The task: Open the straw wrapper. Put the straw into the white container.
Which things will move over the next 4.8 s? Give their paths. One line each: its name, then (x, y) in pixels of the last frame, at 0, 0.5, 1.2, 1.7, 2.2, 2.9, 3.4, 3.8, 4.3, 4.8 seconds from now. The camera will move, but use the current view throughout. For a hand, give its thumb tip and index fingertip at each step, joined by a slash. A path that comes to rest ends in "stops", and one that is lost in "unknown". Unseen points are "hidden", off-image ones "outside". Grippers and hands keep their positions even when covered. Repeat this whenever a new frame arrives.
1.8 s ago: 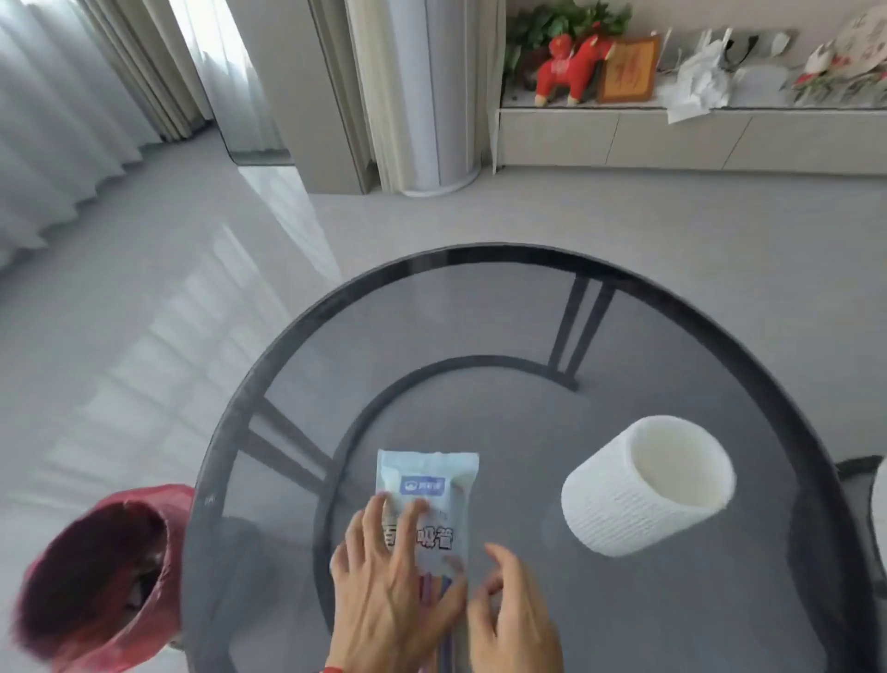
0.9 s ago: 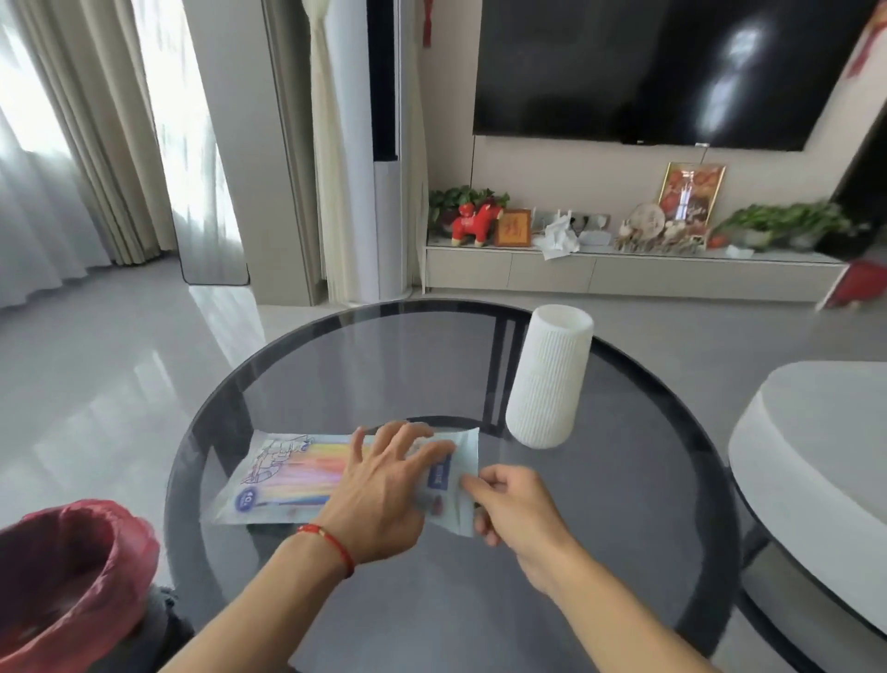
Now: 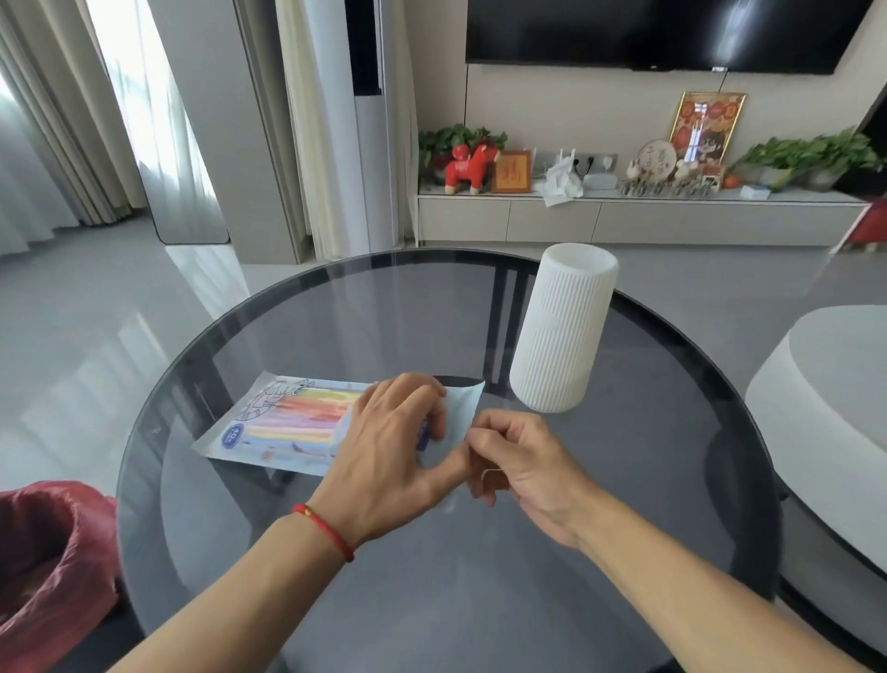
light blue plastic straw packet: (340, 427) (341, 437) (335, 433) (328, 421) (329, 423) (276, 435) (271, 446) (273, 448) (260, 456) (267, 462)
bunch of purple and green straws: hidden hidden hidden hidden hidden (439, 415) (466, 402) (492, 400) (591, 380) (583, 352)
left hand: (470, 445)/(434, 437) (457, 460)/(454, 465) (434, 436)/(429, 443) (429, 465)/(432, 380) (431, 472)/(427, 379) (392, 446)/(397, 396) (395, 439)/(392, 399) (401, 442)/(399, 406) (377, 444)/(380, 407) (384, 460)/(389, 417)
right hand: (462, 436)/(466, 459) (465, 451)/(489, 471) (449, 443)/(469, 425) (466, 410)/(479, 413) (425, 445)/(413, 434) (503, 397)/(497, 394) (523, 387)/(525, 388) (517, 373)/(506, 387) (577, 359)/(561, 378) (551, 364)/(572, 389)

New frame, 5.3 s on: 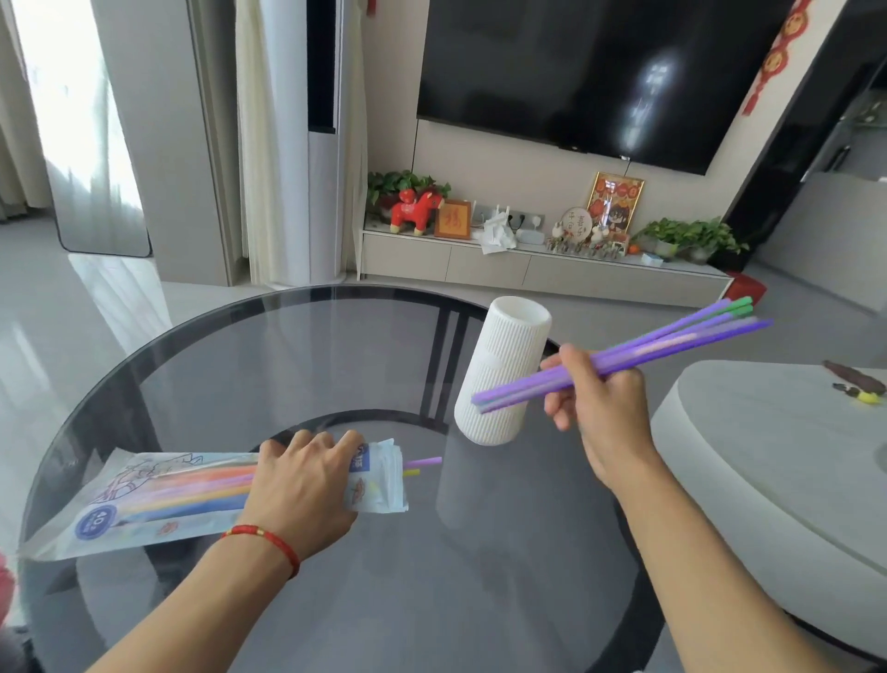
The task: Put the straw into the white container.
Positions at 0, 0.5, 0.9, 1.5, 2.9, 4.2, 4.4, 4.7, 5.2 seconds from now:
light blue plastic straw packet: (229, 493) (230, 492) (222, 486) (259, 407) (198, 491) (189, 509) (186, 505) (186, 509) (193, 510)
bunch of purple and green straws: (617, 359) (600, 256) (543, 298) stops
bunch of yellow, teal, purple and pink straws: hidden hidden hidden hidden (414, 452) (524, 417) (596, 384) (513, 377) (575, 381)
left hand: (351, 491)/(356, 446) (352, 489)/(358, 447) (346, 484)/(356, 441) (335, 488)/(398, 418) (388, 475)/(370, 466) (381, 490)/(371, 477) (390, 497)/(375, 482) (396, 496)/(379, 481) (407, 486)/(394, 473)
right hand: (565, 353)/(545, 375) (544, 268)/(536, 297) (572, 357)/(557, 363) (416, 473)/(389, 490) (489, 427)/(480, 420) (511, 396)/(497, 412) (567, 368)/(547, 392) (489, 381)/(502, 411) (534, 388)/(521, 403)

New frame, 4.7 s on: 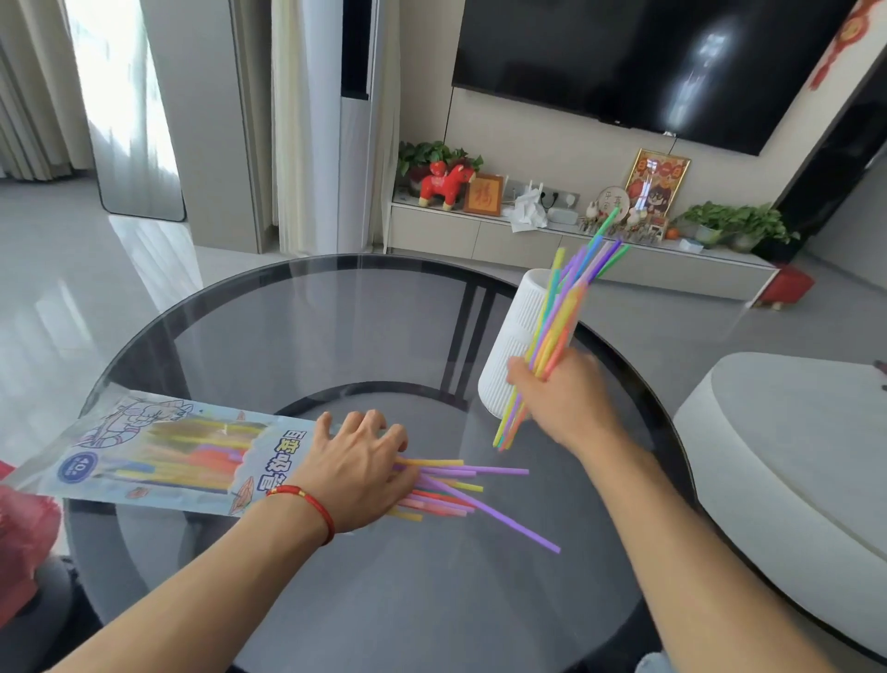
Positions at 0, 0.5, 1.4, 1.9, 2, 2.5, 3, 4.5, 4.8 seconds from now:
light blue plastic straw packet: (215, 459) (222, 461) (230, 453) (227, 453) (228, 453) (231, 452) (237, 449) (234, 461) (230, 464)
bunch of yellow, teal, purple and pink straws: (545, 350) (612, 356) (577, 253) (587, 268) stops
bunch of purple and coral straws: (443, 488) (443, 488) (443, 488) (443, 488) (443, 488) (443, 488) (435, 476) (481, 436) (521, 430)
left hand: (416, 463)/(400, 448) (428, 455)/(415, 441) (429, 448)/(423, 430) (429, 440)/(423, 426) (428, 440)/(423, 425) (415, 544)/(413, 416) (401, 532)/(422, 431) (434, 450)/(411, 446) (427, 452)/(407, 450)
right hand: (516, 355)/(528, 387) (563, 365)/(549, 380) (580, 217)/(589, 235) (580, 227)/(575, 194) (580, 231)/(571, 198) (594, 326)/(576, 332) (450, 493)/(471, 484) (495, 405)/(478, 424) (504, 401)/(499, 425)

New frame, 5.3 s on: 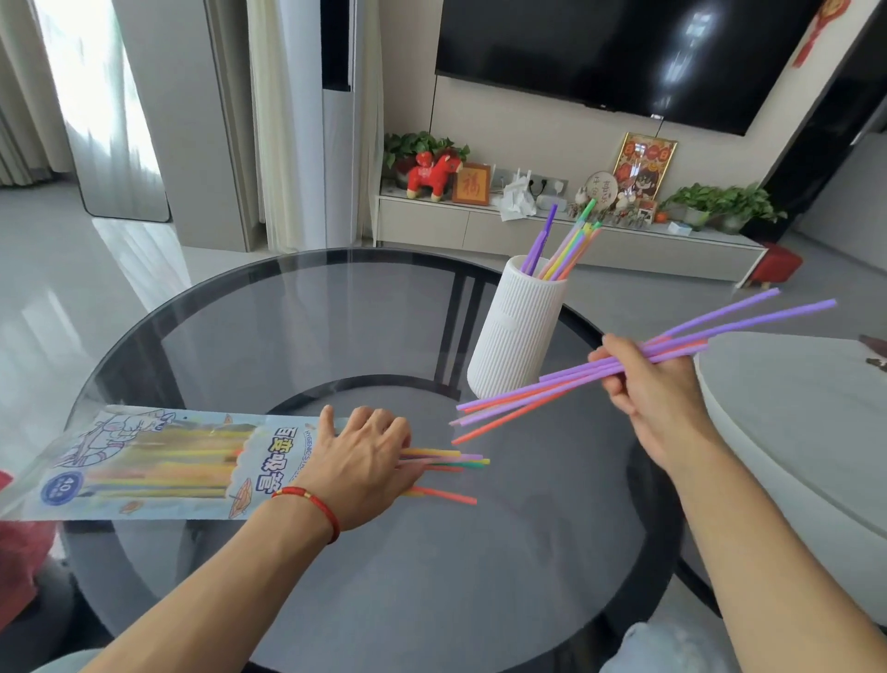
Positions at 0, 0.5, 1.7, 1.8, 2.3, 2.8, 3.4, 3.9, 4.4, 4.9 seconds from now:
light blue plastic straw packet: (215, 466) (214, 466) (233, 461) (232, 461) (231, 461) (230, 457) (230, 437) (224, 445) (233, 444) (232, 454)
bunch of purple and coral straws: (624, 365) (551, 341) (696, 212) (651, 202) (552, 255) (561, 252) stops
bunch of yellow, orange and purple straws: (441, 457) (441, 457) (441, 457) (441, 457) (441, 457) (441, 457) (409, 450) (408, 445) (449, 417) (544, 384)
left hand: (425, 458)/(401, 449) (425, 460)/(405, 454) (437, 450)/(427, 438) (435, 451)/(427, 439) (436, 448)/(430, 436) (423, 516)/(416, 419) (401, 502)/(411, 402) (405, 459)/(394, 436) (413, 428)/(395, 434) (417, 455)/(405, 446)
right hand: (605, 343)/(595, 362) (517, 361)/(525, 382) (605, 222)/(596, 233) (570, 233)/(573, 246) (568, 195)/(595, 182) (590, 220)/(579, 197) (425, 459)/(431, 453) (467, 450)/(482, 479) (466, 419)/(441, 427) (506, 378)/(488, 401)

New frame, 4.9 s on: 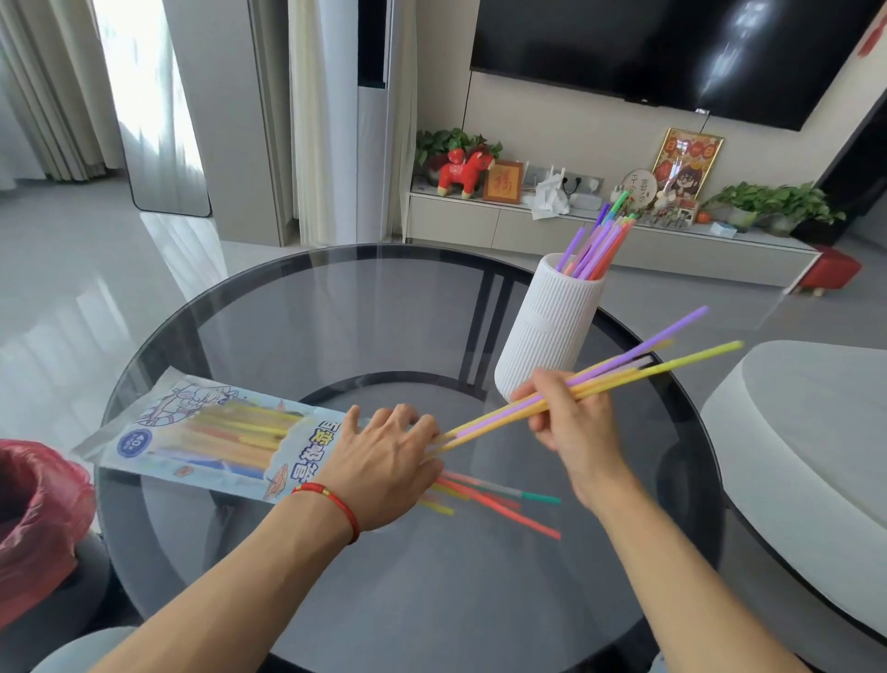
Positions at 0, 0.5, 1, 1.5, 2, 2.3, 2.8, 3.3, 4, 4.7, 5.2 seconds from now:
bunch of yellow, orange and purple straws: (575, 387) (563, 336) (579, 360) (768, 200) (592, 246) stops
bunch of coral, teal and pale pink straws: (485, 497) (485, 497) (485, 497) (485, 497) (485, 497) (485, 497) (485, 497) (443, 453) (436, 449) (490, 410) (668, 313)
left hand: (440, 454)/(428, 444) (437, 458)/(426, 449) (441, 459)/(427, 448) (440, 443)/(431, 441) (440, 443)/(432, 442) (453, 477)/(436, 424) (409, 531)/(427, 404) (419, 506)/(432, 401) (434, 485)/(419, 429) (435, 421)/(420, 428) (436, 458)/(416, 444)
right hand: (534, 379)/(514, 402) (538, 346)/(545, 382) (536, 372)/(531, 409) (677, 197)/(641, 230) (587, 177)/(600, 216) (597, 203)/(598, 181) (542, 342)/(534, 351) (465, 446)/(465, 450) (479, 457)/(496, 469) (511, 422)/(479, 431) (598, 331)/(579, 369)

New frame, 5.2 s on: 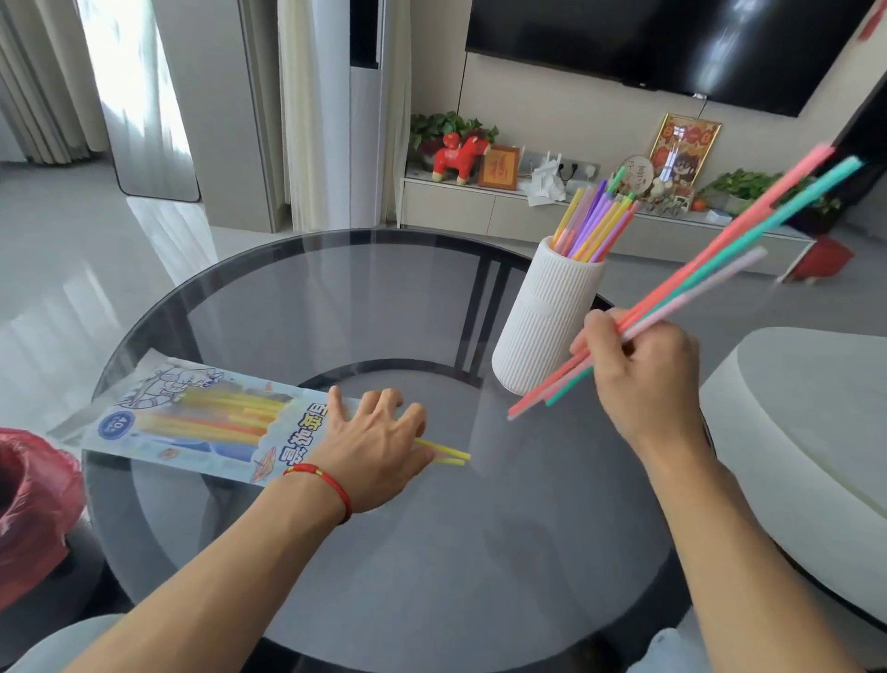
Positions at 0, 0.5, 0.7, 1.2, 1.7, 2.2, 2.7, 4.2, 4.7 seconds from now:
bunch of coral, teal and pale pink straws: (672, 294) (615, 332) (558, 343) (778, 207) (630, 184) (571, 220) stops
bunch of mostly yellow straws: (441, 454) (441, 454) (441, 454) (441, 454) (441, 454) (441, 454) (441, 454) (484, 385) (622, 324)
left hand: (434, 444)/(413, 430) (437, 449)/(418, 429) (437, 451)/(419, 428) (443, 451)/(422, 431) (441, 453)/(423, 431) (438, 500)/(435, 404) (371, 491)/(396, 404) (425, 418)/(408, 416) (438, 445)/(429, 425)
right hand: (600, 314)/(579, 353) (558, 363)/(550, 399) (534, 383)/(536, 423) (668, 205)/(620, 242) (567, 196)/(582, 233) (582, 221)/(599, 169) (430, 463)/(439, 425) (577, 346)/(549, 358) (564, 334)/(552, 371)

